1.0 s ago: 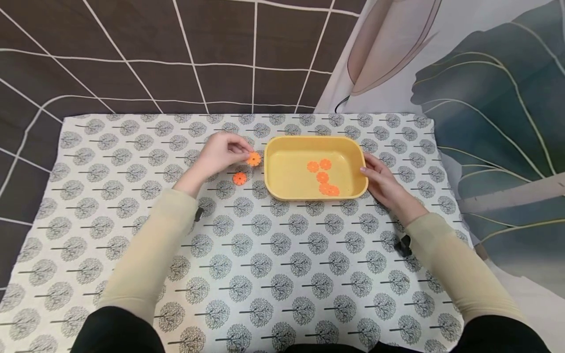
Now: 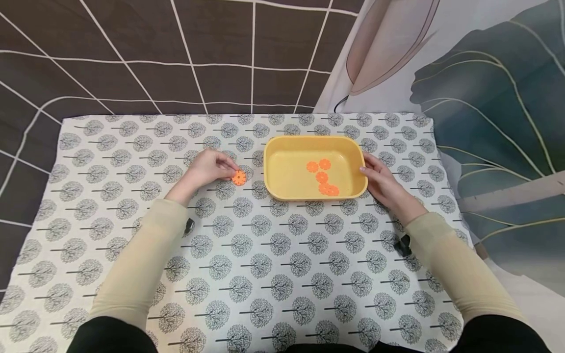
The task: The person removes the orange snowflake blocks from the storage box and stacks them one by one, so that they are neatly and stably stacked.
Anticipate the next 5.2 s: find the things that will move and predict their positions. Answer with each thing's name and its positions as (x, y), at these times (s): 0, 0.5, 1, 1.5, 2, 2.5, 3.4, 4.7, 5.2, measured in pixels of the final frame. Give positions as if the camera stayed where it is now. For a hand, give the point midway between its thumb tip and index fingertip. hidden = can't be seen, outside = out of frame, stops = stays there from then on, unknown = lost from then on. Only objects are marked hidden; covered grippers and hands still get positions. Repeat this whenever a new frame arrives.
left hand: (238, 172) (238, 173) (238, 172) (243, 161) (268, 150) (295, 151) (319, 161) (320, 167) (319, 169)

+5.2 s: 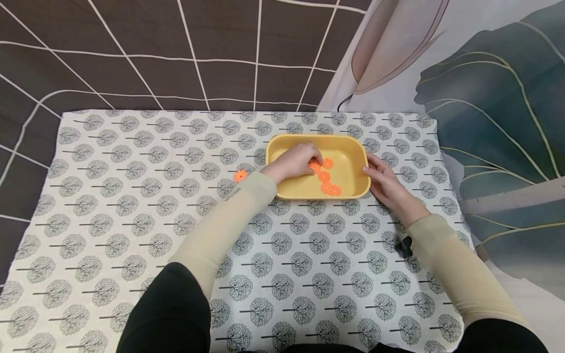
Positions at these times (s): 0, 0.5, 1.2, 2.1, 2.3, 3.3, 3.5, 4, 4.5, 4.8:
orange snowflake block: (316, 167) (314, 168) (305, 163) (258, 163) (247, 169) (241, 175) stops
left hand: (322, 169) (319, 168) (309, 156) (258, 156) (247, 163) (241, 170) stops

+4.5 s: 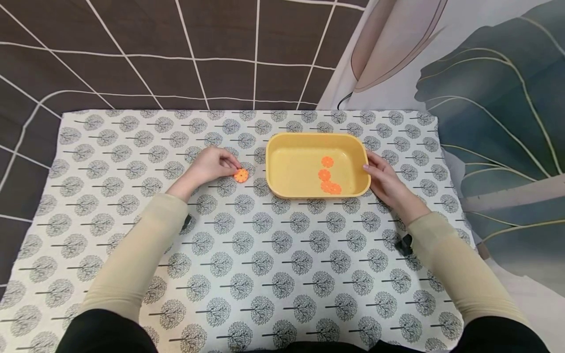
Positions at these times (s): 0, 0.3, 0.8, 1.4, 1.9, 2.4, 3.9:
left hand: (241, 170) (240, 168) (250, 153) (292, 148) (319, 159) (332, 162) (335, 162)

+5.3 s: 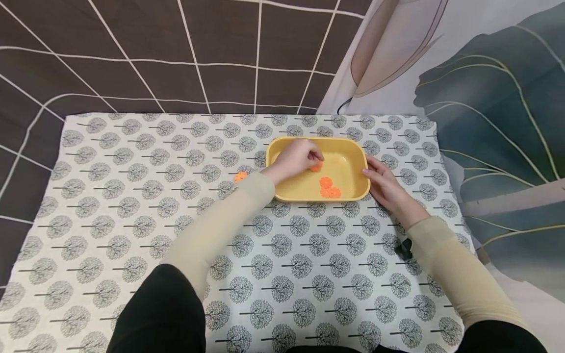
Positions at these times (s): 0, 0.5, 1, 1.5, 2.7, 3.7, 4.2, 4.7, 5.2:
orange snowflake block: (316, 166) (302, 158) (269, 154) (246, 168) (241, 177) stops
left hand: (326, 161) (306, 151) (270, 148) (245, 162) (240, 172) (239, 170) (252, 158) (291, 154) (322, 167)

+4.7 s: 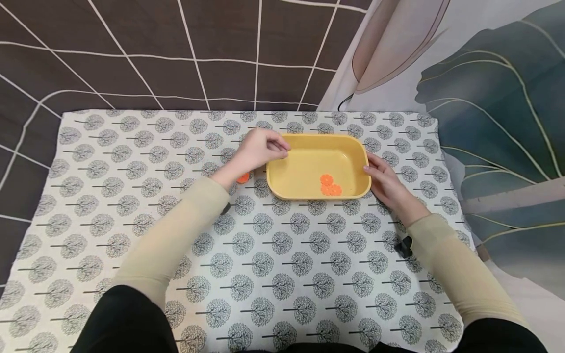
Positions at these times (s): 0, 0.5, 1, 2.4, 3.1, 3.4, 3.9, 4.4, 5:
orange snowflake block: (327, 180) (327, 180) (327, 180) (324, 181) (309, 170) (290, 164) (260, 162) (244, 170) (242, 174)
left hand: (291, 151) (323, 165) (332, 175) (329, 176) (313, 165) (295, 159) (261, 156) (243, 163) (242, 168)

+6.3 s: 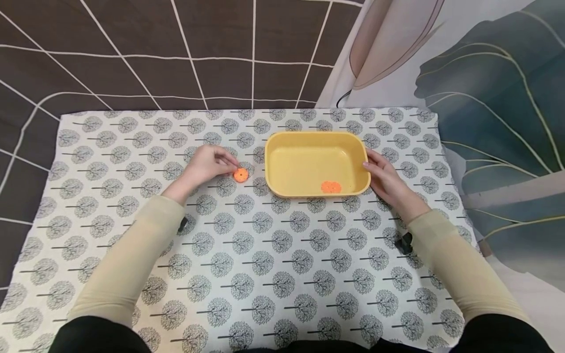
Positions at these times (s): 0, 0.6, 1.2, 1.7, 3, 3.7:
left hand: (239, 166) (256, 155) (300, 155) (325, 170) (332, 187) (331, 185)

